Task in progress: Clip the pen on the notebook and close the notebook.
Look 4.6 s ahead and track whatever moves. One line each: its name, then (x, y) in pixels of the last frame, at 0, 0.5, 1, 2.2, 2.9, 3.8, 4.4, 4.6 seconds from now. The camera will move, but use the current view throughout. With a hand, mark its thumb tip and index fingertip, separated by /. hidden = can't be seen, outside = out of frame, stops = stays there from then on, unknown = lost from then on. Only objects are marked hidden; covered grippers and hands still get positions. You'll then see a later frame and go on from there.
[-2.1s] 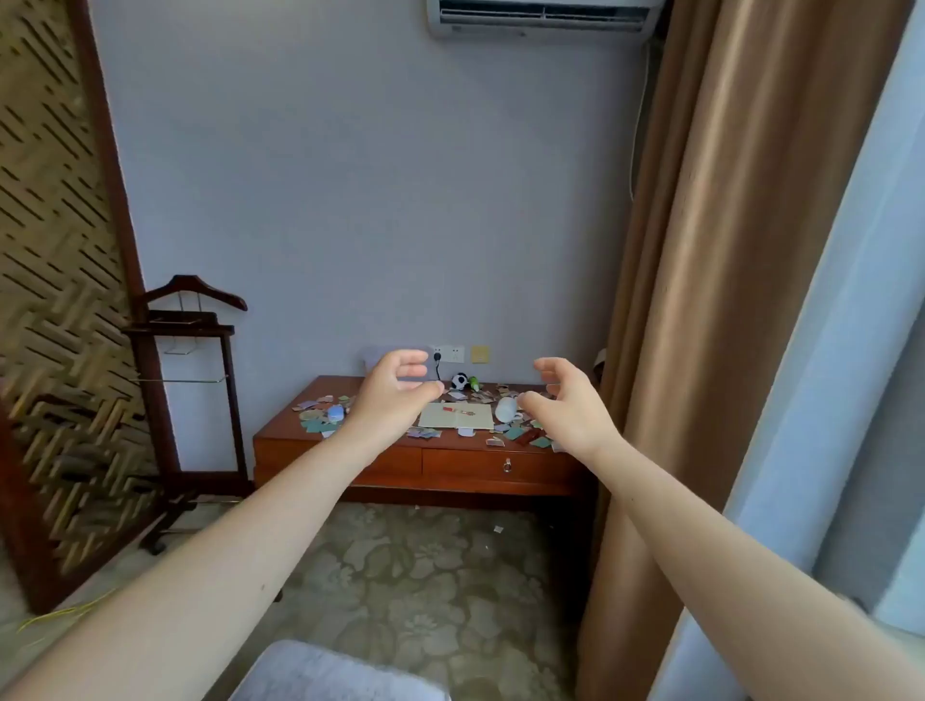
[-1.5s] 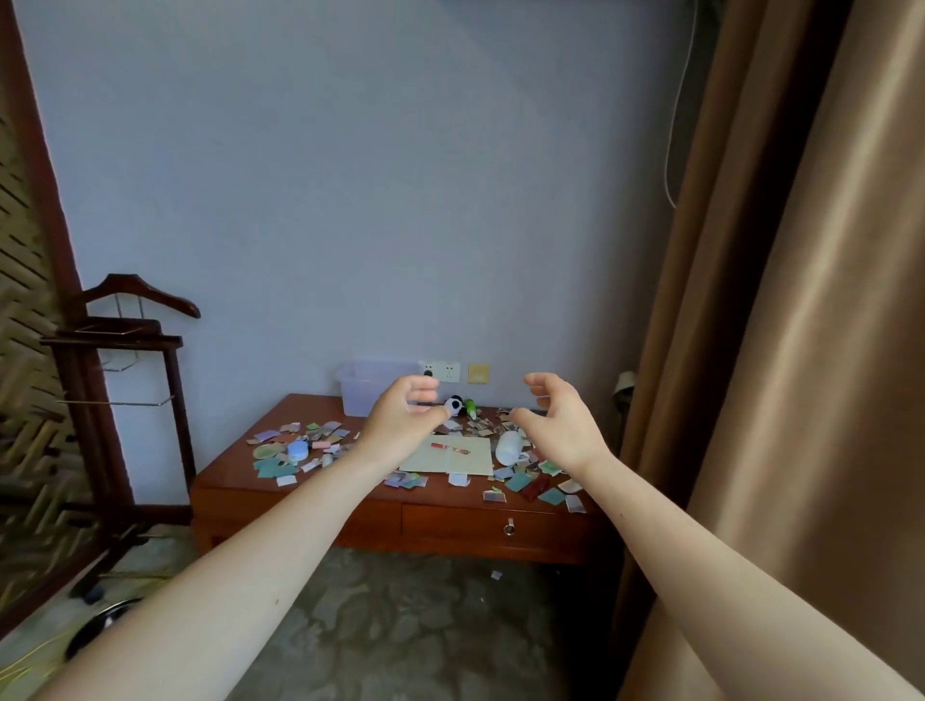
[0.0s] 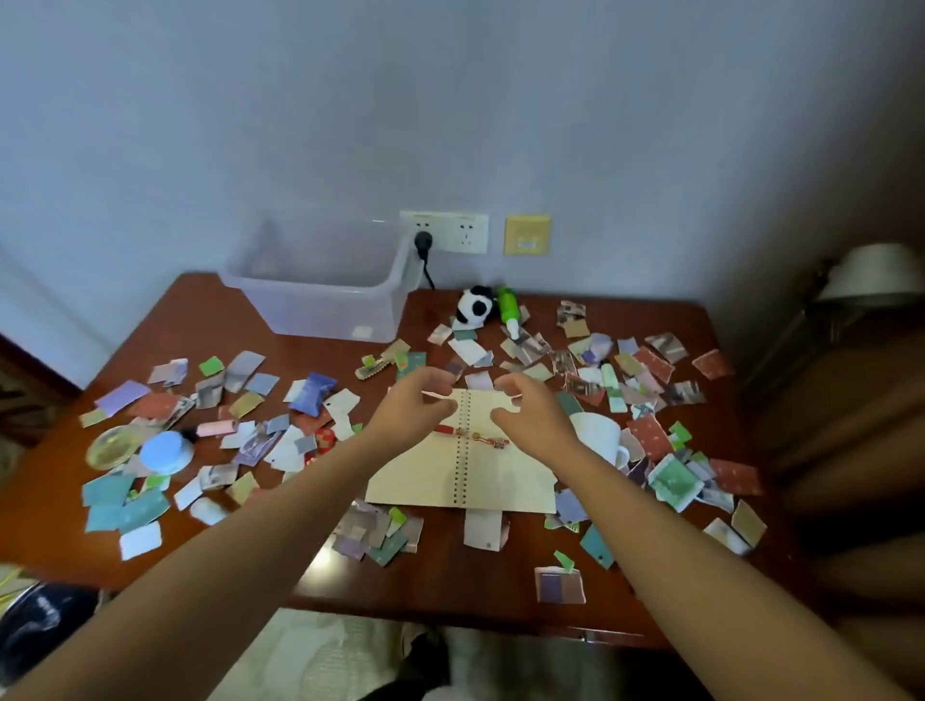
red and white pen: (470, 435) (470, 435) (456, 415) (447, 403) (435, 387) (445, 397) (489, 372) (503, 383)
spiral notebook: (462, 455) (462, 455) (462, 455) (460, 458) (452, 441) (465, 439) (500, 437) (504, 446)
left hand: (454, 401)/(455, 380) (446, 431)/(459, 413) (433, 415)/(436, 415) (427, 406)/(423, 378) (420, 375)/(426, 373) (432, 366)/(432, 350) (485, 379)/(486, 389) (499, 404)/(484, 415)
right hand: (495, 410)/(496, 381) (482, 443)/(484, 420) (470, 414)/(468, 407) (458, 377)/(460, 373) (442, 363)/(436, 356) (442, 368)/(438, 367) (508, 390)/(521, 379) (519, 418)/(540, 388)

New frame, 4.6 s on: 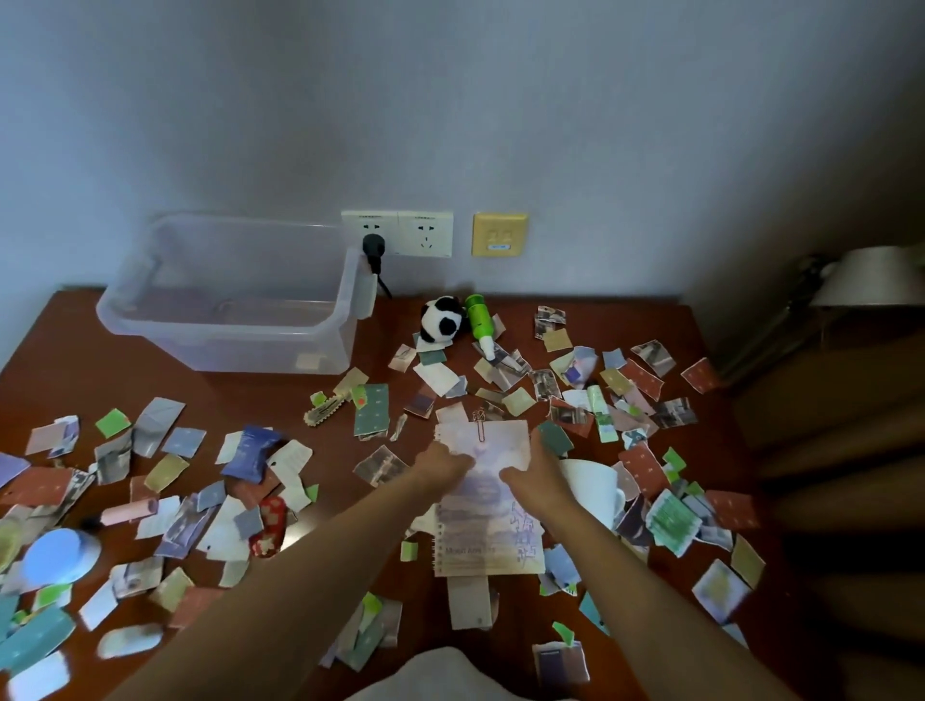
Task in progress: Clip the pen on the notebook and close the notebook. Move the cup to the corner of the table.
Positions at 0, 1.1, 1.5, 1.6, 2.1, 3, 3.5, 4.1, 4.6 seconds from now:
red and white pen: (480, 425) (433, 378) (283, 385) (234, 387) (41, 375) (54, 273) (64, 278) (71, 284) (71, 284)
spiral notebook: (486, 499) (447, 460) (307, 471) (259, 473) (64, 458) (68, 337) (81, 337) stops
left hand: (479, 458)/(460, 462) (395, 409)/(400, 420) (233, 426)/(239, 437) (181, 430)/(185, 441) outside outside/(3, 305) (14, 331)/(25, 301) (32, 382)/(45, 359) (232, 486)/(249, 447)
right hand: (502, 472)/(523, 429) (470, 430)/(485, 420) (337, 451)/(336, 435) (289, 455)/(287, 436) (78, 446)/(93, 423) (77, 324)/(78, 318) (88, 326)/(82, 309) (88, 388)/(102, 360) (287, 511)/(307, 467)

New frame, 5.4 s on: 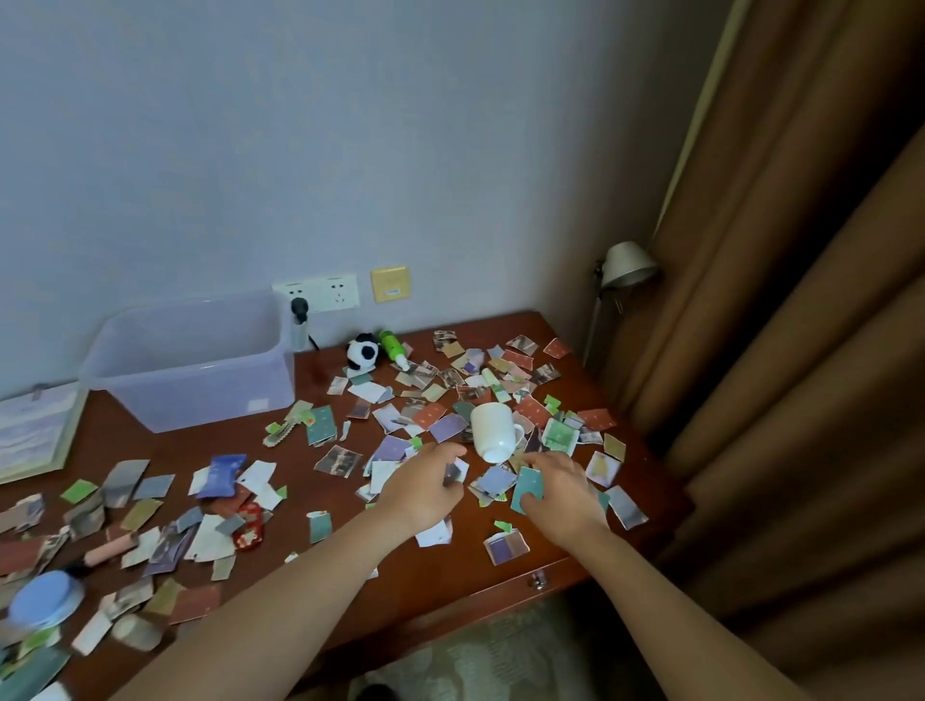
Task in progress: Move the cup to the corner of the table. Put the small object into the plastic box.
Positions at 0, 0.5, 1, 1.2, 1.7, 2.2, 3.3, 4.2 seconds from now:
white mug: (494, 431) (494, 431) (495, 431) (500, 433) (517, 360) (525, 306) stops
left hand: (459, 474)/(464, 441) (483, 432)/(480, 409) (507, 418)/(476, 416) (513, 414)/(478, 420) (526, 344)/(502, 350) (537, 305)/(509, 295) (527, 314)/(504, 287) (480, 362)/(460, 353)
right hand: (523, 488)/(525, 448) (521, 443)/(523, 420) (513, 433)/(506, 414) (516, 429)/(506, 412) (531, 339)/(521, 335) (540, 301)/(534, 291) (544, 304)/(538, 291) (507, 354)/(493, 341)

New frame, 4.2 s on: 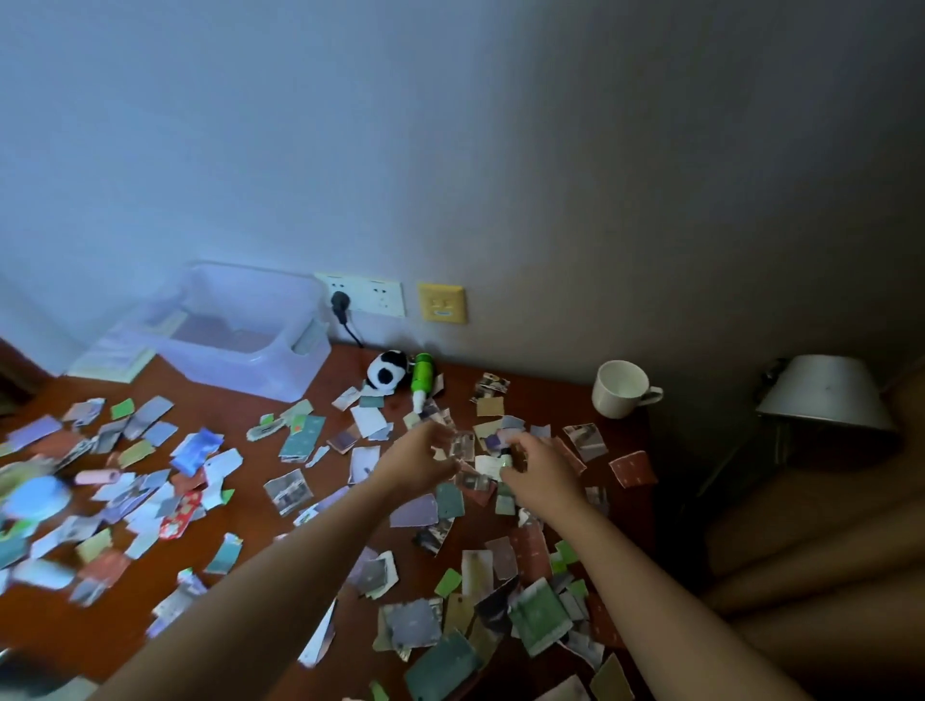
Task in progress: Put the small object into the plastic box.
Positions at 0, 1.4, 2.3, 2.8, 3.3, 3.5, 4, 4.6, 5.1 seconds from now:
panda plush toy: (386, 371) (386, 371) (405, 365) (364, 326) (242, 311) (204, 302) (200, 285) (279, 344) (259, 353)
green bottle with white cap: (422, 380) (422, 380) (435, 370) (413, 350) (312, 327) (273, 312) (244, 295) (297, 342) (282, 341)
left hand: (461, 461)/(451, 433) (356, 391)/(361, 358) (400, 375)/(404, 343) (370, 340)/(359, 303) (249, 330)/(225, 280) (209, 321)/(183, 271) (190, 298)/(192, 258) (262, 357)/(278, 330) (245, 352)/(284, 338)
right hand: (507, 465)/(503, 435) (400, 401)/(415, 378) (426, 377)/(443, 354) (401, 347)/(418, 329) (298, 334)/(317, 298) (257, 317)/(280, 284) (226, 297)/(251, 277) (282, 345)/(298, 325) (273, 337)/(289, 317)

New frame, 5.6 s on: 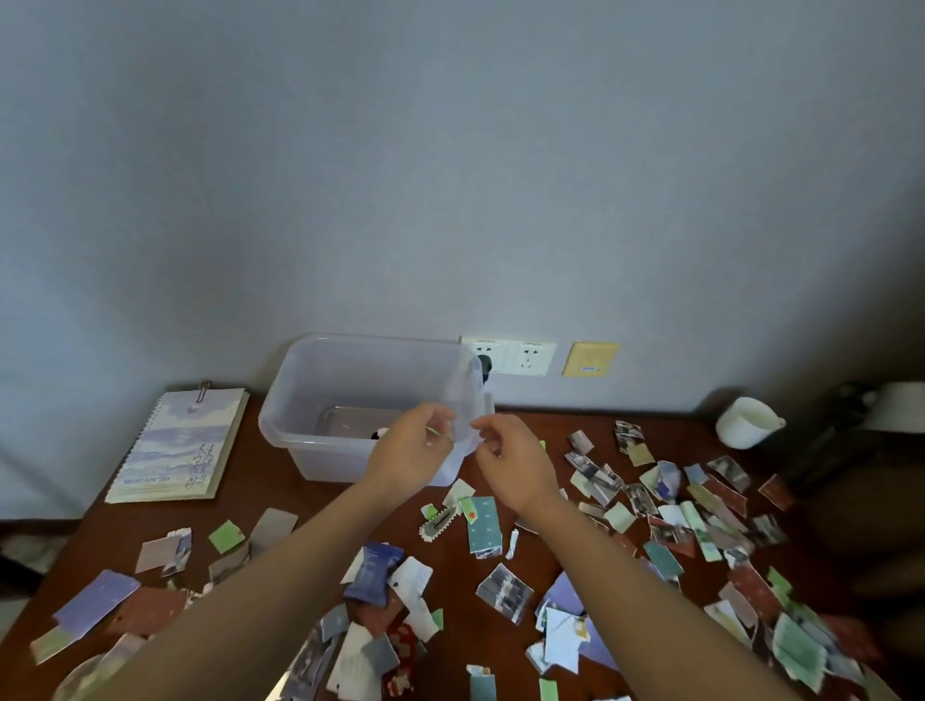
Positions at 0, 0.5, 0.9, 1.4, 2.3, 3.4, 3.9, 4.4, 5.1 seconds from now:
pearl hair clip: (439, 522) (439, 522) (439, 522) (449, 515) (345, 526) (328, 420) (335, 383) hidden hidden
blue snack packet: (374, 572) (374, 572) (374, 572) (374, 572) (373, 566) (363, 447) (373, 404) (356, 444) (348, 450)
left hand: (448, 433)/(454, 420) (446, 519)/(451, 501) (446, 538)/(449, 515) (443, 527)/(444, 501) (349, 530)/(342, 525) (312, 416)/(332, 430) (332, 387)/(344, 379) (337, 444)/(336, 436) (312, 450)/(324, 424)
right hand: (483, 442)/(471, 423) (496, 525)/(485, 504) (482, 545)/(475, 525) (492, 527)/(482, 514) (368, 575)/(371, 533) (346, 451)/(362, 416) (368, 404)/(375, 379) (363, 433)/(369, 422) (362, 451)/(362, 434)

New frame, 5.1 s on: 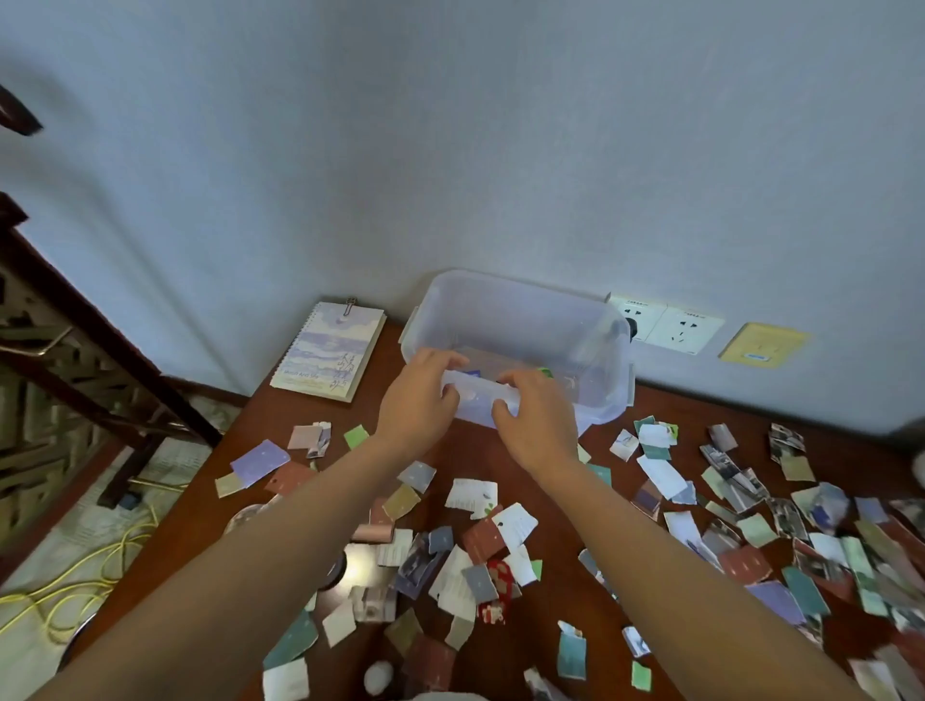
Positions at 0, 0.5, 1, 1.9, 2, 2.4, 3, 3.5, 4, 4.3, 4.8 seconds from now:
small white oblong case: (379, 676) (379, 676) (344, 642) (283, 582) (262, 571) (248, 541) (307, 482) (407, 371) (470, 315) hidden hidden
round jar with blue lid: (315, 560) (315, 560) (315, 560) (315, 560) (315, 560) (306, 566) (373, 496) (480, 391) (501, 336) (494, 346) (486, 354)
left hand: (450, 382)/(464, 360) (416, 509)/(426, 480) (412, 681)/(402, 631) (300, 584)/(289, 572) (279, 574)/(270, 564) (256, 549)/(258, 539) (325, 485)/(324, 479) (426, 366)/(427, 375) (471, 321)/(467, 306) (468, 345)/(466, 338) (471, 369)/(468, 346)
right hand: (497, 395)/(498, 378) (462, 537)/(457, 492) (434, 680)/(420, 631) (354, 605)/(342, 560) (325, 597)/(319, 546) (301, 586)/(297, 530) (351, 495)/(376, 471) (464, 380)/(478, 379) (485, 334)/(514, 319) (478, 352)/(502, 340) (469, 364)/(491, 358)

